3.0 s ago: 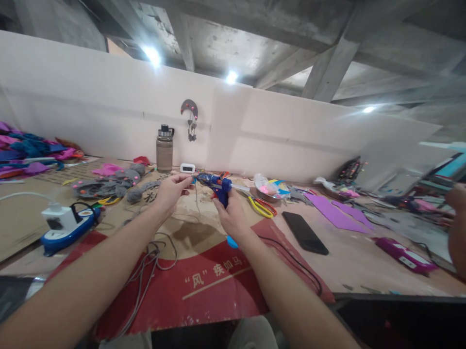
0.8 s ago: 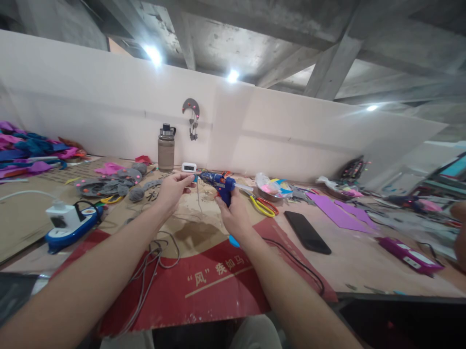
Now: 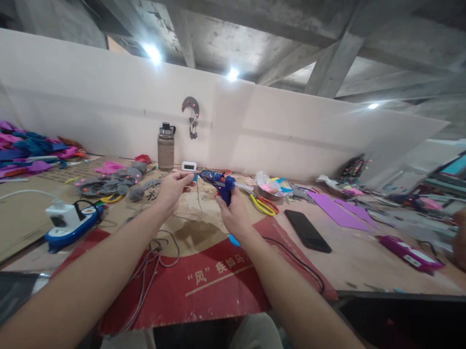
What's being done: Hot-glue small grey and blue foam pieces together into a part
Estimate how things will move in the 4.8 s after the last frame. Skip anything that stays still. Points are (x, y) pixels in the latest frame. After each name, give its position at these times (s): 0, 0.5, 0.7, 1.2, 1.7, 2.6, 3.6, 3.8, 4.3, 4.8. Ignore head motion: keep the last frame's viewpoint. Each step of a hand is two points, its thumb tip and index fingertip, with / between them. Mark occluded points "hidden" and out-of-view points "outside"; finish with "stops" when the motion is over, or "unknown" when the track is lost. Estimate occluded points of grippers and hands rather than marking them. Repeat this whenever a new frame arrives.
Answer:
small blue foam piece: (196, 176) (196, 177) (195, 177) (196, 177) (195, 177) (198, 177) (206, 183) (208, 185) stops
blue hot glue gun: (223, 182) (223, 182) (223, 182) (222, 182) (223, 182) (224, 194) hidden hidden hidden hidden
grey yarn strand: (200, 204) (200, 203) (200, 204) (201, 203) (201, 203) (198, 203) (204, 216) (206, 214) stops
left hand: (196, 175)/(195, 176) (197, 176)/(195, 177) (197, 175)/(195, 176) (197, 175)/(196, 177) (197, 175)/(195, 176) (198, 176)/(198, 176) (208, 182)/(205, 182) (209, 183)/(207, 183) (210, 184)/(208, 185) (210, 185)/(209, 186)
right hand: (219, 195)/(221, 182) (218, 195)/(221, 182) (218, 195)/(221, 182) (218, 195)/(220, 183) (219, 195)/(222, 181) (226, 202)/(228, 201) (212, 183)/(212, 185) stops

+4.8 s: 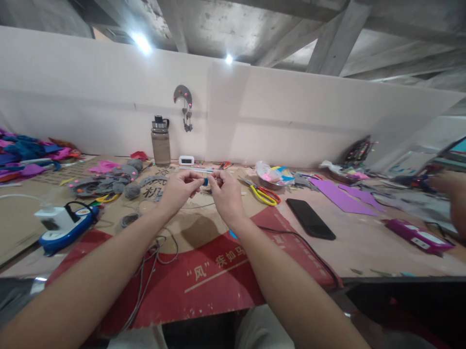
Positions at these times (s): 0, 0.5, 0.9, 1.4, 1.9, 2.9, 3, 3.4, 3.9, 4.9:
small blue foam piece: (205, 181) (206, 184) (203, 183) (204, 183) (204, 183) (205, 186) (204, 186) (202, 181) (201, 180) (184, 166)
grey yarn strand: (202, 206) (202, 207) (201, 209) (202, 208) (202, 208) (202, 207) (202, 207) (201, 211) (201, 210) (187, 201)
left hand: (205, 179)/(204, 180) (207, 181)/(208, 182) (204, 179)/(204, 181) (204, 180)/(203, 182) (204, 179)/(203, 182) (208, 182)/(208, 183) (207, 182)/(206, 184) (204, 177)/(201, 179) (200, 175)/(199, 177) (181, 162)/(182, 163)
right hand: (211, 176)/(209, 180) (211, 178)/(209, 182) (210, 180)/(210, 183) (211, 179)/(211, 183) (210, 180)/(210, 183) (211, 182)/(210, 184) (210, 182)/(209, 184) (209, 182)/(209, 184) (210, 181)/(208, 184) (225, 195)/(224, 193)

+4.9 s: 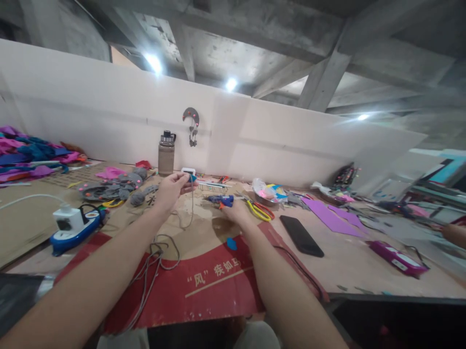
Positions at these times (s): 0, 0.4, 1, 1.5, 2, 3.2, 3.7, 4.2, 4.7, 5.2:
small blue foam piece: (192, 178) (188, 177) (190, 178) (191, 179) (189, 177) (191, 179) (189, 177) (190, 177) (202, 185) (206, 188)
blue hot glue gun: (223, 201) (219, 182) (214, 184) (213, 186) (214, 186) (213, 186) (215, 186) (227, 196) (237, 206) (237, 206)
grey yarn strand: (192, 210) (185, 211) (188, 209) (192, 209) (190, 208) (191, 209) (190, 209) (189, 209) (200, 210) (204, 219)
left hand: (190, 174)/(190, 175) (186, 173)/(187, 175) (189, 174)/(188, 177) (191, 175)/(190, 177) (189, 174)/(188, 176) (190, 175)/(190, 176) (187, 174)/(187, 175) (187, 174)/(188, 175) (197, 185)/(200, 183) (203, 185)/(203, 187)
right hand: (225, 208)/(225, 206) (215, 196)/(214, 189) (213, 198)/(213, 190) stops

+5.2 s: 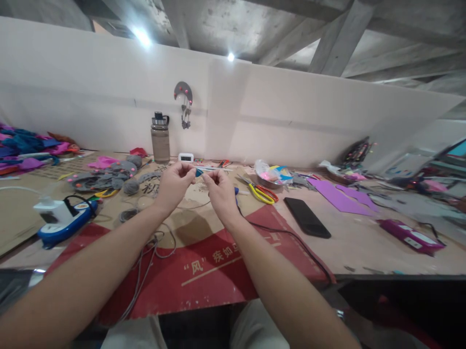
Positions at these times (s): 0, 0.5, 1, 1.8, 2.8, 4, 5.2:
small blue foam piece: (199, 173) (199, 173) (201, 175) (205, 176) (206, 179) stops
left hand: (196, 170)/(196, 171) (197, 170)/(196, 172) (199, 171)/(198, 174) (203, 174)/(204, 171) (205, 176)/(207, 174) (205, 176)/(204, 179) (207, 177)/(206, 181)

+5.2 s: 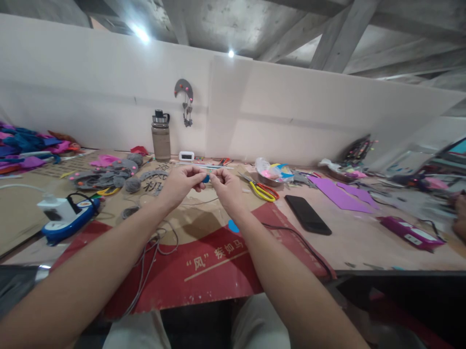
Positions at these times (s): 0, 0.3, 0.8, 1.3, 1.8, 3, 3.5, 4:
small blue foam piece: (206, 178) (208, 180) (207, 176) (206, 175) (206, 171) (199, 170) (152, 144) (162, 146)
grey yarn strand: (204, 202) (204, 201) (203, 200) (202, 198) (202, 196) (200, 198) (191, 207) (179, 209)
left hand: (208, 175)/(208, 178) (209, 177)/(211, 177) (206, 173)/(207, 173) (206, 172)/(206, 173) (206, 171)/(206, 170) (197, 167)/(198, 167) (149, 143)/(148, 143) (157, 146)/(155, 145)
right hand: (211, 174)/(212, 179) (211, 175)/(212, 180) (211, 175)/(212, 173) (212, 176)/(211, 176) (212, 175)/(211, 176) (210, 177)/(208, 177) (209, 175)/(209, 181) (200, 208)/(204, 217)

